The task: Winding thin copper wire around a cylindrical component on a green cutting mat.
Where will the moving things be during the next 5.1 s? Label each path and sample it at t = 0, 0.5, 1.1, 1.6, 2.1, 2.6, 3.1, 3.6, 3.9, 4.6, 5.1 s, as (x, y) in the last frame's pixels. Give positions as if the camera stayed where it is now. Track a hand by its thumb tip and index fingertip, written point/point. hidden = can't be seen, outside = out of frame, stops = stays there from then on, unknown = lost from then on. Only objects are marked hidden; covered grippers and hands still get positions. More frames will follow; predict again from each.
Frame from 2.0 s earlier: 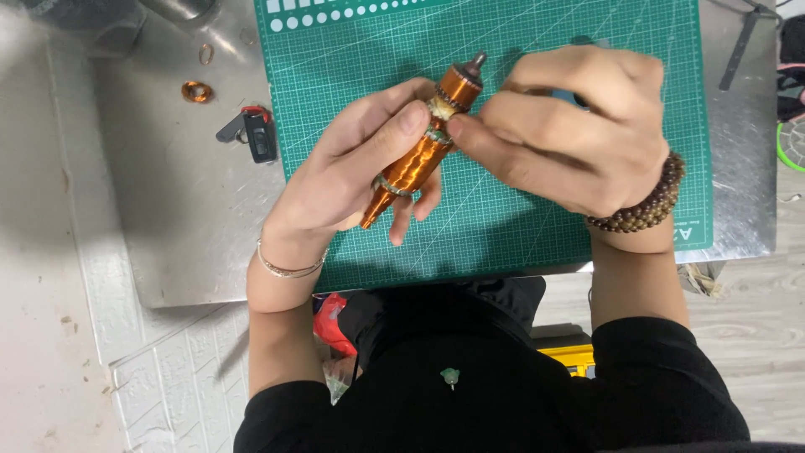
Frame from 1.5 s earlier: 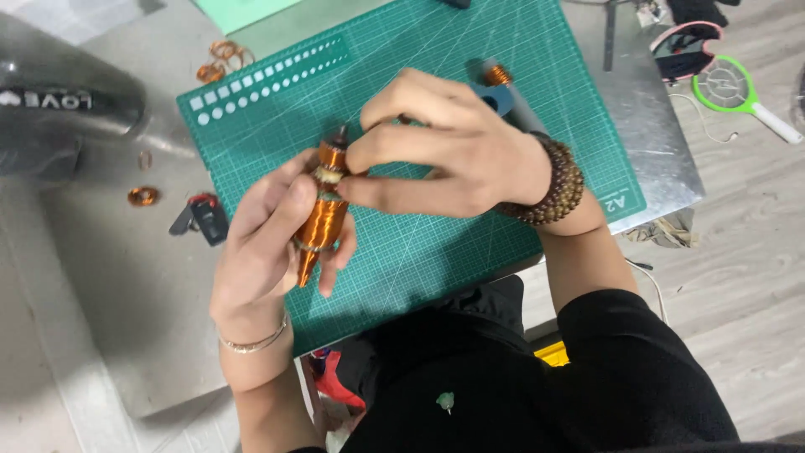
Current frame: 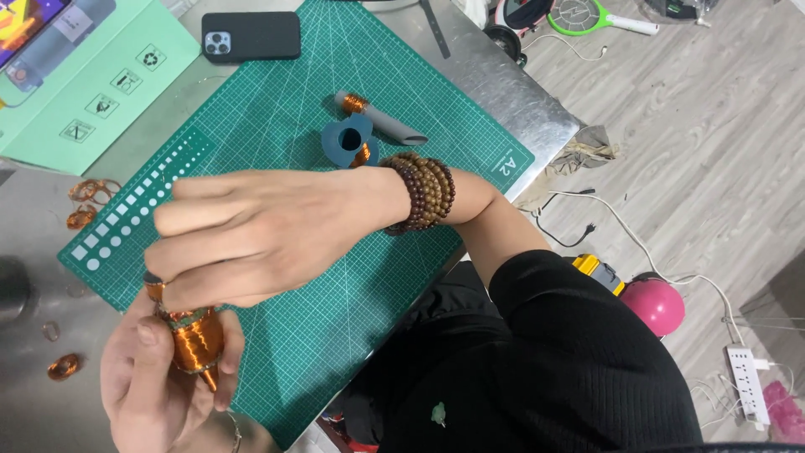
copper-wound cylindrical component: (191, 330) (193, 321) (177, 322) (175, 317) (111, 332) (122, 323) (132, 322) (131, 330) (139, 331) (169, 332) (185, 315)
left hand: (151, 322)/(209, 278) (155, 314)/(202, 258) (141, 320)/(202, 274) (139, 315)/(196, 280) (86, 355)/(117, 293) (121, 349)/(128, 281) (124, 348)/(134, 284) (101, 353)/(134, 289) (108, 346)/(149, 296) (127, 335)/(175, 276) (148, 312)/(185, 281)
right hand: (184, 294)/(187, 290) (206, 303)/(181, 296) (200, 307)/(203, 277) (201, 294)/(209, 282) (178, 252)/(195, 240) (163, 280)/(174, 270) (160, 293)/(174, 278) (173, 271)/(173, 284) (174, 285)/(174, 295) (211, 318)/(172, 304) (201, 317)/(184, 306)

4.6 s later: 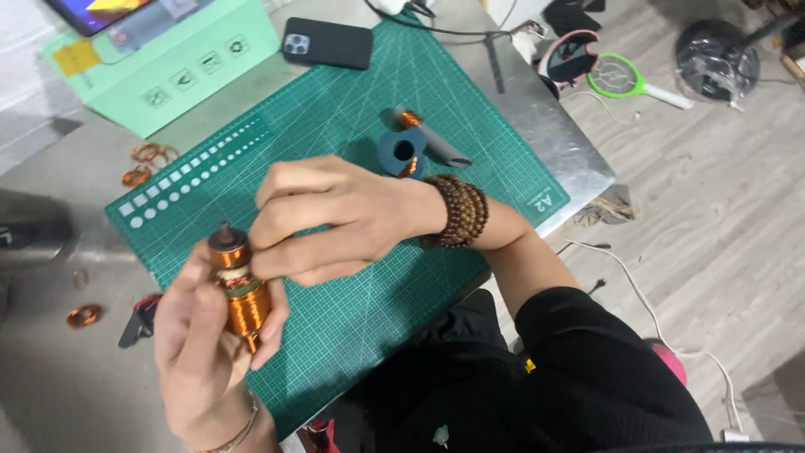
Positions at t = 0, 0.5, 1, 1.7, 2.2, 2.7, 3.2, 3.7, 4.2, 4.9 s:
copper-wound cylindrical component: (241, 292) (255, 279) (235, 282) (242, 275) (247, 278) (206, 266) (210, 271) (200, 278) (193, 278) (219, 274)
left hand: (210, 287)/(252, 242) (228, 270)/(258, 249) (208, 280)/(252, 253) (221, 274)/(266, 246) (225, 270)/(268, 251) (196, 280)/(218, 238) (204, 282)/(224, 240) (199, 287)/(215, 247) (191, 290)/(210, 250) (214, 285)/(236, 247)
right hand: (291, 283)/(254, 265) (280, 282)/(262, 270) (264, 247)/(266, 251) (271, 258)/(284, 255) (275, 259)/(292, 253) (258, 236)/(264, 229) (251, 251)/(256, 240) (254, 261)/(251, 246) (251, 266)/(249, 257) (261, 268)/(257, 256)

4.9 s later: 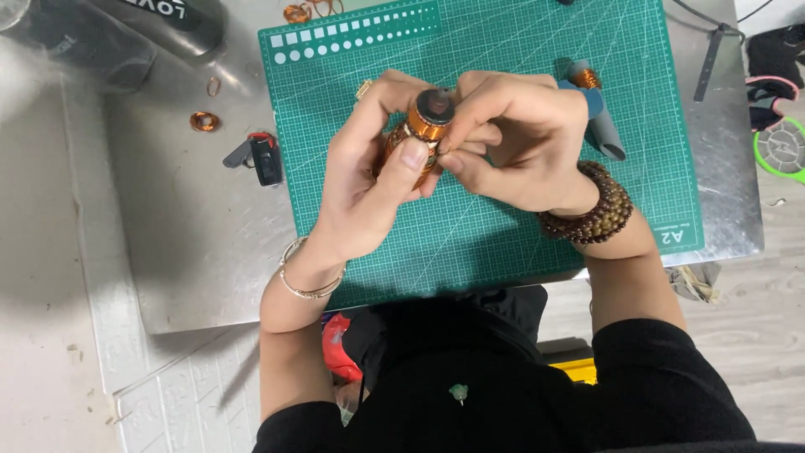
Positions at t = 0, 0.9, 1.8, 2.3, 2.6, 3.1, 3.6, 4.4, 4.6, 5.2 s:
copper-wound cylindrical component: (416, 137) (421, 148) (432, 164) (431, 165) (433, 168) (428, 179) (437, 180) (430, 179) (426, 172) (411, 142)
left hand: (418, 144)/(436, 120) (421, 135)/(439, 130) (440, 146)/(450, 159) (441, 147)/(450, 158) (441, 148)/(456, 162) (437, 159)/(451, 174) (443, 160)/(461, 178) (437, 160)/(453, 175) (430, 155)/(451, 160) (424, 152)/(440, 122)
right hand: (436, 154)/(444, 139) (463, 144)/(465, 138) (474, 162)/(454, 166) (463, 159)/(459, 170) (474, 164)/(457, 164) (475, 167)/(464, 164) (476, 176)/(474, 173) (465, 169)/(461, 173) (480, 160)/(480, 146) (454, 135)/(457, 133)

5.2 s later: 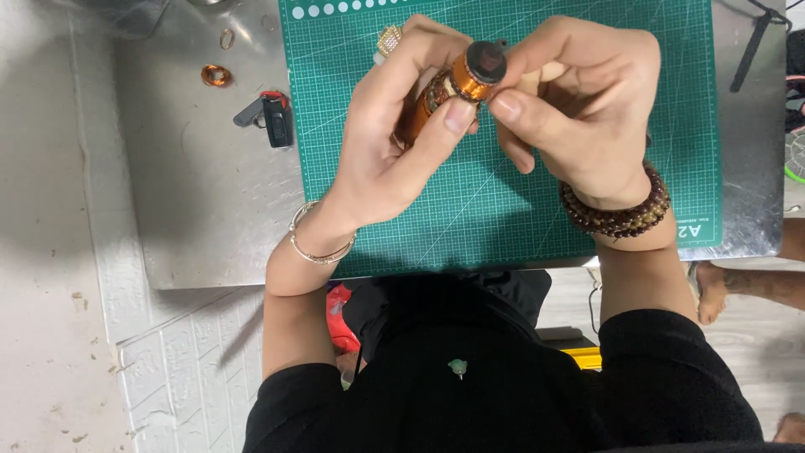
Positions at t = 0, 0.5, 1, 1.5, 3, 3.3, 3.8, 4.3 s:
copper-wound cylindrical component: (450, 96) (451, 99) (450, 105) (457, 102) (437, 99) (450, 106) (448, 107) (421, 88)
left hand: (466, 106)/(482, 77) (465, 113)/(478, 82) (459, 119)/(480, 84) (465, 116)/(481, 80) (458, 120)/(453, 64) (465, 131)/(465, 69) (464, 134)/(457, 71) (440, 104)/(428, 54)
right hand: (494, 94)/(495, 93) (493, 106)/(487, 95) (489, 119)/(490, 110) (491, 122)/(498, 101) (488, 95)/(505, 76) (482, 83)/(506, 81) (493, 60)/(504, 80) (493, 75)/(500, 96)

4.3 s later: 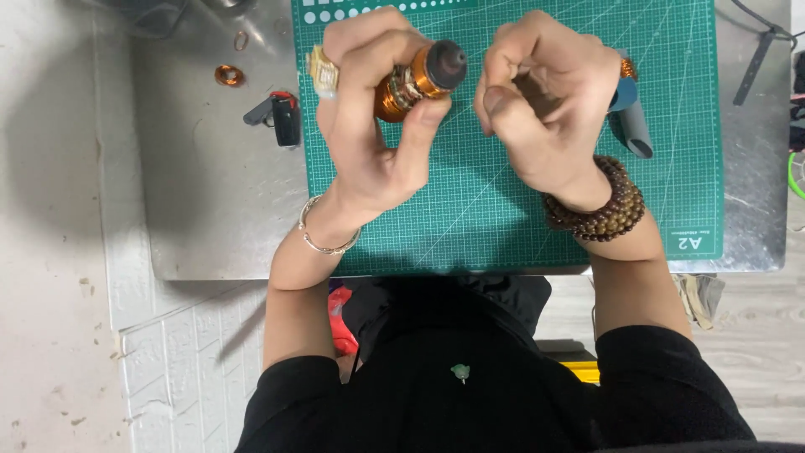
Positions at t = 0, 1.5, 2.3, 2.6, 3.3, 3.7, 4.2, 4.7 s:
copper-wound cylindrical component: (414, 83) (413, 101) (420, 84) (433, 93) (441, 105) (442, 99) (390, 71) (400, 78)
thin copper wire strand: hidden (460, 119) (570, 132) (553, 135) (514, 142) (502, 138) (488, 133) (475, 129)
left hand: (431, 97)/(422, 51) (406, 118)/(437, 78) (407, 74)/(435, 47) (419, 78)/(457, 57) (433, 79)/(471, 89) (432, 80)/(469, 89) (383, 81)/(401, 38) (389, 88)/(421, 53)
right hand: (487, 75)/(494, 96) (490, 127)/(490, 108) (573, 115)/(566, 112) (469, 129)/(485, 119) (531, 104)/(520, 92) (517, 134)/(504, 117) (470, 116)/(468, 88) (494, 113)/(459, 115)

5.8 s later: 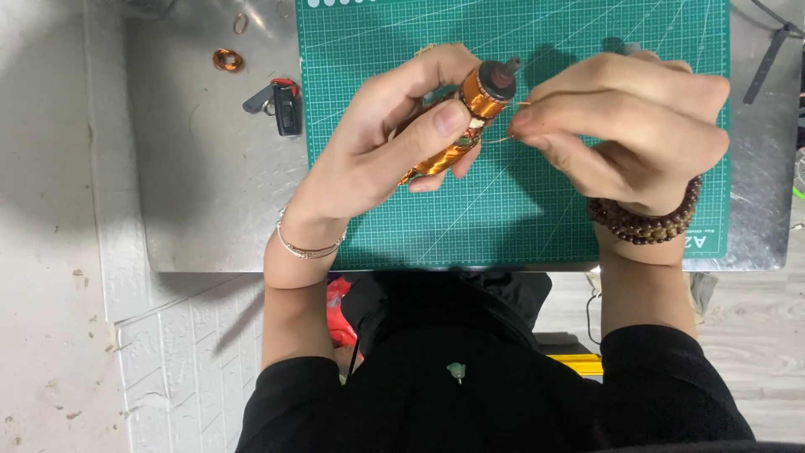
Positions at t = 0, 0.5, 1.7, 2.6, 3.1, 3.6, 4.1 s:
copper-wound cylindrical component: (459, 128) (468, 133) (477, 134) (475, 143) (475, 144) (473, 149) (471, 152)
left hand: (457, 116)/(493, 105) (471, 117)/(505, 107) (485, 122)/(504, 123) (483, 125)/(505, 137) (485, 126)/(498, 142) (483, 129)/(503, 145) (484, 134)/(506, 144)
right hand: (528, 126)/(521, 118) (523, 136)/(518, 132) (513, 146)/(518, 128) (516, 162)/(508, 147) (508, 148)/(506, 151) (519, 159)/(507, 156) (512, 155)/(498, 157)

